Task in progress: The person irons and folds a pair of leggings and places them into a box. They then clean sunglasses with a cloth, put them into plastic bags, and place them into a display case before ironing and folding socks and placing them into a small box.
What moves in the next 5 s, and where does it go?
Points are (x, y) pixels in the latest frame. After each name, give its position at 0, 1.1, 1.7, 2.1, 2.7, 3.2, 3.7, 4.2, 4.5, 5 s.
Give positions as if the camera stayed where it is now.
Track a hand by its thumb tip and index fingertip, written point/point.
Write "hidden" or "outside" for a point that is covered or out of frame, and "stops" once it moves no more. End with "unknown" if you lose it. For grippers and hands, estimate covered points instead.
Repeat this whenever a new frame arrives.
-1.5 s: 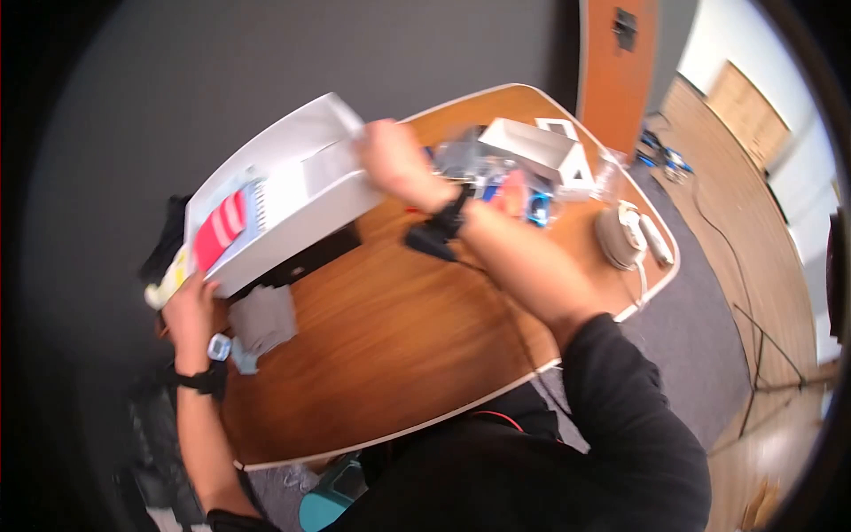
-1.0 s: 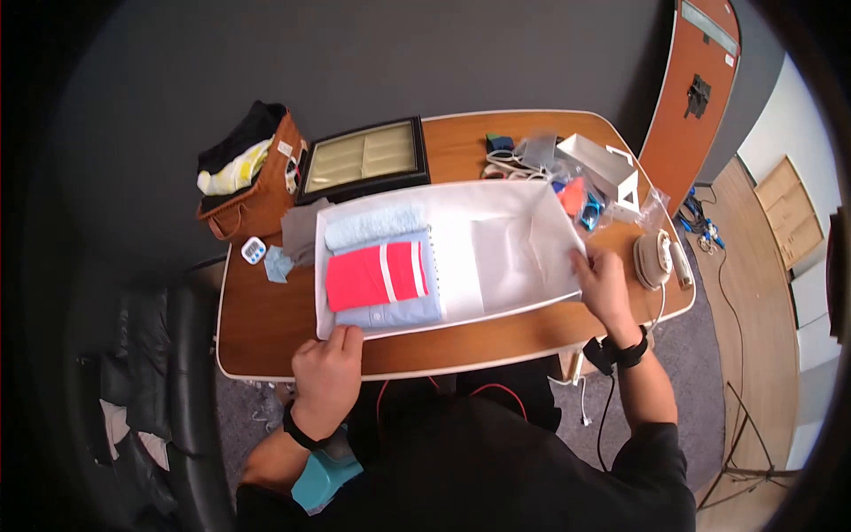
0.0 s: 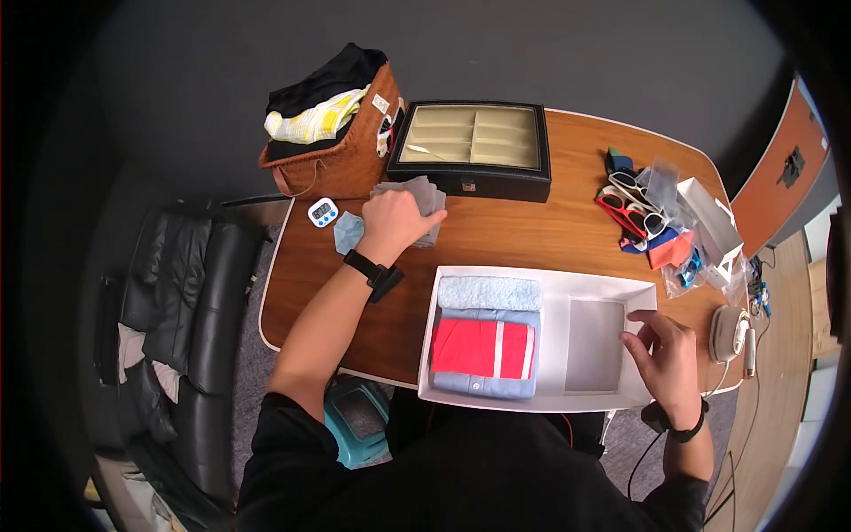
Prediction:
folded gray leggings: (418, 207) (418, 207) (404, 213) (392, 213) (391, 212) (382, 222) (405, 239) (596, 329) (587, 328) (603, 337)
left hand: (436, 218)/(401, 215) (398, 210)/(364, 179) (404, 227)/(382, 200) (397, 235)/(363, 185) (391, 233)/(371, 197) (373, 239)/(361, 214) (396, 234)/(396, 201) (610, 330)/(616, 299) (600, 328)/(604, 298) (612, 335)/(630, 301)
right hand: (625, 338)/(635, 322) (457, 208)/(469, 201) (414, 222)/(435, 210) (412, 231)/(408, 203) (415, 221)/(405, 200) (408, 224)/(402, 202) (471, 215)/(475, 215) (675, 334)/(677, 321) (669, 363)/(670, 353) (647, 358)/(651, 350)

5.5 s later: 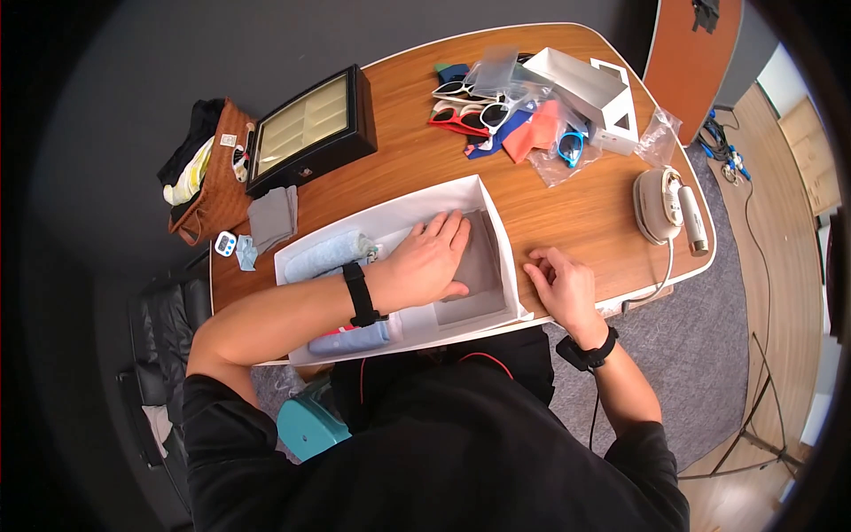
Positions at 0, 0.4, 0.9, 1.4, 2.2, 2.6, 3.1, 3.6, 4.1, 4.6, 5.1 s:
folded gray leggings, thicker bundle: (274, 217) (274, 217) (274, 217) (274, 217) (284, 217) (283, 214) (292, 201) (413, 284) (412, 268) (341, 261) (324, 288)
left hand: (460, 291)/(463, 223) (453, 305)/(464, 268) (448, 283)/(455, 266) (452, 306)/(459, 277) (277, 218)/(268, 225) (280, 217)/(278, 206) (275, 222)/(260, 178) (403, 295)/(423, 257) (400, 280)/(421, 247) (317, 281)/(339, 242) (295, 309)/(318, 262)
right hand: (529, 267)/(536, 258) (529, 267)/(536, 258) (529, 268)/(535, 262) (529, 270)/(535, 264) (540, 263)/(542, 251) (532, 262)/(538, 254) (529, 261)/(537, 254) (530, 260)/(538, 254) (540, 256)/(544, 247) (449, 257)/(441, 252) (466, 250)/(457, 223)

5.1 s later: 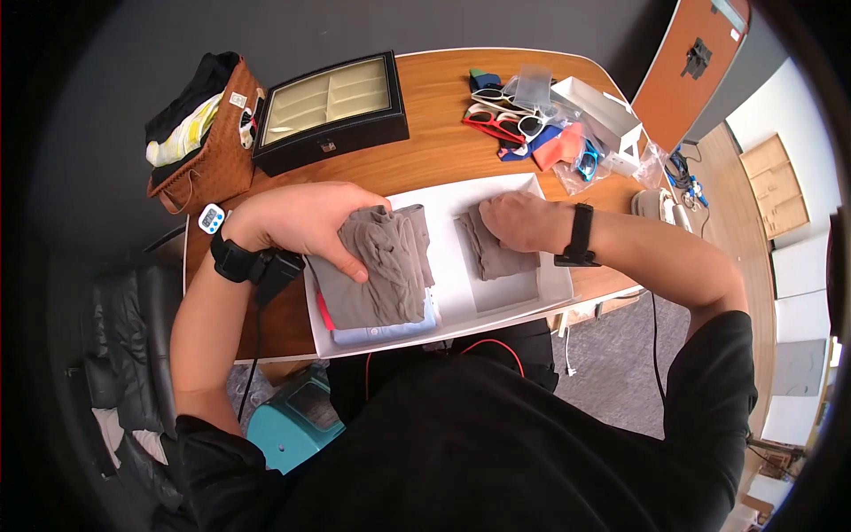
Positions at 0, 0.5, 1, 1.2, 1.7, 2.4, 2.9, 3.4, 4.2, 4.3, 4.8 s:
folded gray leggings: (500, 245) (508, 280) (507, 287) (505, 286) (492, 240) (471, 241) (496, 242) (500, 239) (506, 234) (503, 232) (490, 226)
folded gray leggings, thicker bundle: (378, 265) (384, 258) (387, 255) (381, 256) (377, 254) (378, 258) (434, 263) (484, 299) (505, 291) (494, 293) (484, 292)
left hand: (362, 283)/(388, 232) (370, 281)/(391, 217) (377, 278)/(397, 211) (369, 279)/(387, 211) (361, 274)/(379, 206) (361, 282)/(379, 215) (409, 263)/(449, 219) (482, 287)/(509, 298) (472, 251)/(493, 235) (462, 256)/(486, 240) (439, 272)/(475, 242)
right hand: (504, 242)/(497, 216) (509, 280)/(498, 250) (505, 292)/(496, 258) (504, 290)/(491, 260) (487, 247)/(495, 221) (481, 227)/(483, 232) (527, 219)/(527, 188) (589, 250)/(582, 229) (538, 299)/(528, 283) (521, 299)/(507, 285) (504, 308)/(474, 277)

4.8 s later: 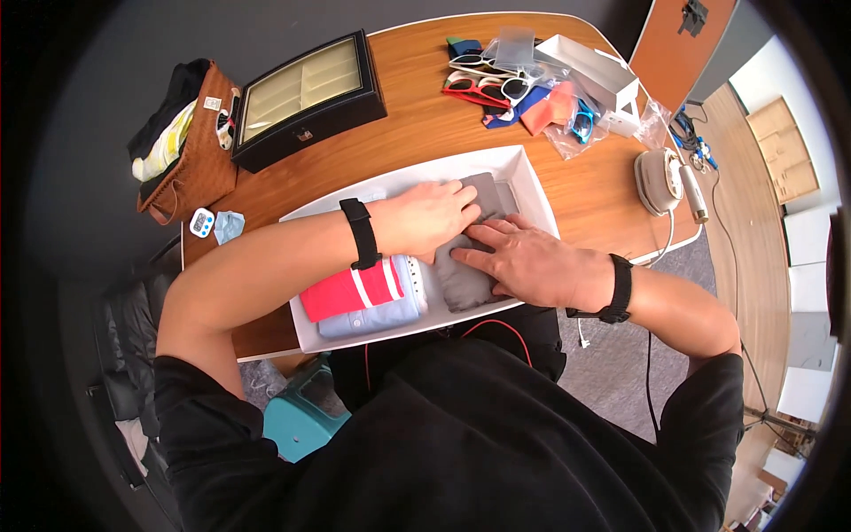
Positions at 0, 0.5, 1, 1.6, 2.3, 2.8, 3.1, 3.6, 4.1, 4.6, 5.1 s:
white fabric storage box: (423, 250) (423, 250) (423, 250) (423, 250) (423, 250) (423, 250) (423, 250) (423, 250) (397, 257) (355, 260) (344, 270)
folded gray leggings: (476, 199) (480, 202) (476, 198) (459, 203) (467, 211) (466, 209) (464, 205) (236, 255) stops
left hand: (426, 253)/(461, 219) (441, 227)/(457, 208) (444, 238)/(452, 211) (454, 302)/(450, 256) (431, 226)/(420, 213) (441, 239)/(432, 219) (434, 251)/(436, 229) (284, 311)/(273, 298) (275, 314)/(284, 316) (204, 275)/(194, 267) (211, 233)/(198, 216)
right hand: (495, 288)/(459, 258) (501, 293)/(461, 269) (498, 281)/(466, 251) (502, 291)/(499, 260) (494, 208)/(506, 196) (499, 188)/(498, 182) (491, 233)/(485, 218) (567, 246)/(569, 220) (520, 244)/(530, 251) (452, 229)/(454, 230) (428, 324)/(448, 268)

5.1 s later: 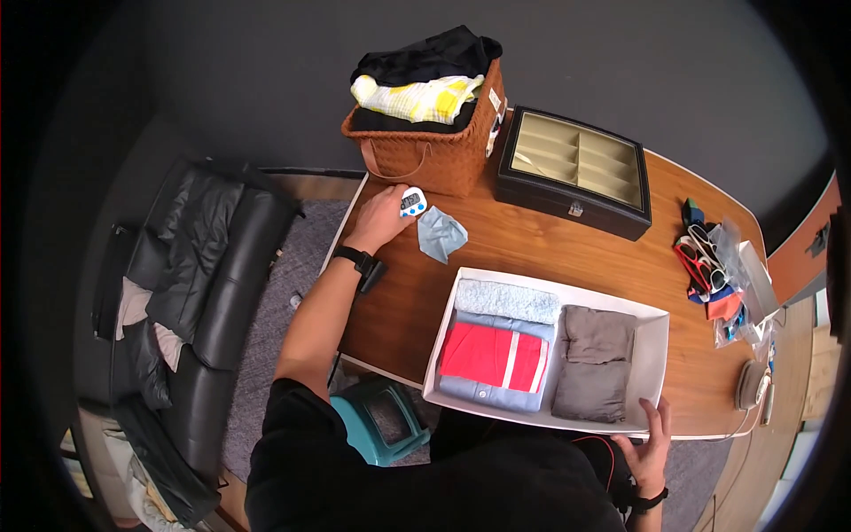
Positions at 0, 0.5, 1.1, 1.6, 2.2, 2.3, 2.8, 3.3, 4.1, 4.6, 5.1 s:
white fabric storage box: (548, 352) (526, 335) (520, 331) (439, 281) (403, 257) (407, 256) (415, 261) stops
small light blue cleaning cloth: (441, 234) (441, 234) (429, 243) (323, 246) (283, 241) (262, 249) (538, 337) (518, 295) stops
black glass-lidded display case: (574, 169) (574, 169) (574, 169) (574, 169) (574, 169) (574, 169) (574, 169) (574, 169) (619, 212) (640, 356) (651, 373)
left hand: (410, 219)/(404, 191) (409, 216)/(412, 195) (416, 249)/(417, 240) (317, 263)/(313, 262) (276, 264)/(275, 261) (266, 275)/(263, 271) (533, 348)/(531, 349) (575, 241)/(551, 209) (591, 227)/(548, 205) (571, 411)/(568, 357) (555, 413)/(569, 366)
right hand: (615, 436)/(648, 402) (600, 421)/(613, 413) (598, 418)/(608, 409) (513, 376)/(522, 365) (468, 342)/(481, 324) (482, 354)/(495, 328) (613, 345)/(623, 335) (667, 296)/(668, 284) (669, 248)/(669, 245) (665, 413)/(688, 378) (666, 439)/(705, 396)

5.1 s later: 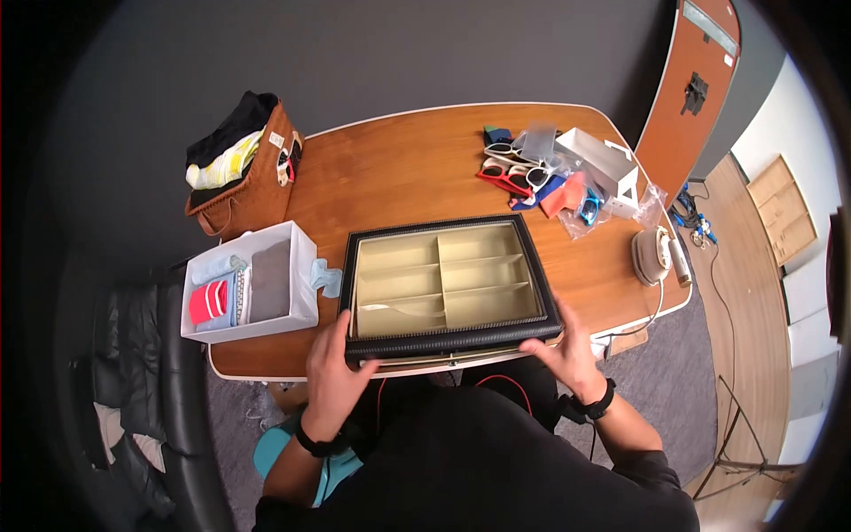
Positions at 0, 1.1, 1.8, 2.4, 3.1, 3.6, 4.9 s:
small light blue cleaning cloth: (326, 278) (326, 278) (326, 278) (373, 301) (444, 333) (424, 317) (431, 315)
black glass-lidded display case: (447, 289) (435, 282) (427, 275) (426, 261) stops
left hand: (370, 358)/(344, 310) (330, 160)/(326, 161) (333, 169)/(334, 172) (322, 278)/(324, 275) (429, 334)/(435, 320) (415, 316)/(416, 304) (420, 318)/(419, 307)
right hand: (517, 348)/(548, 286) (470, 139)/(482, 148) (468, 148)/(468, 142) (539, 306)/(546, 300) (551, 211)/(554, 209) (521, 185)/(523, 178) (506, 166)/(506, 170)

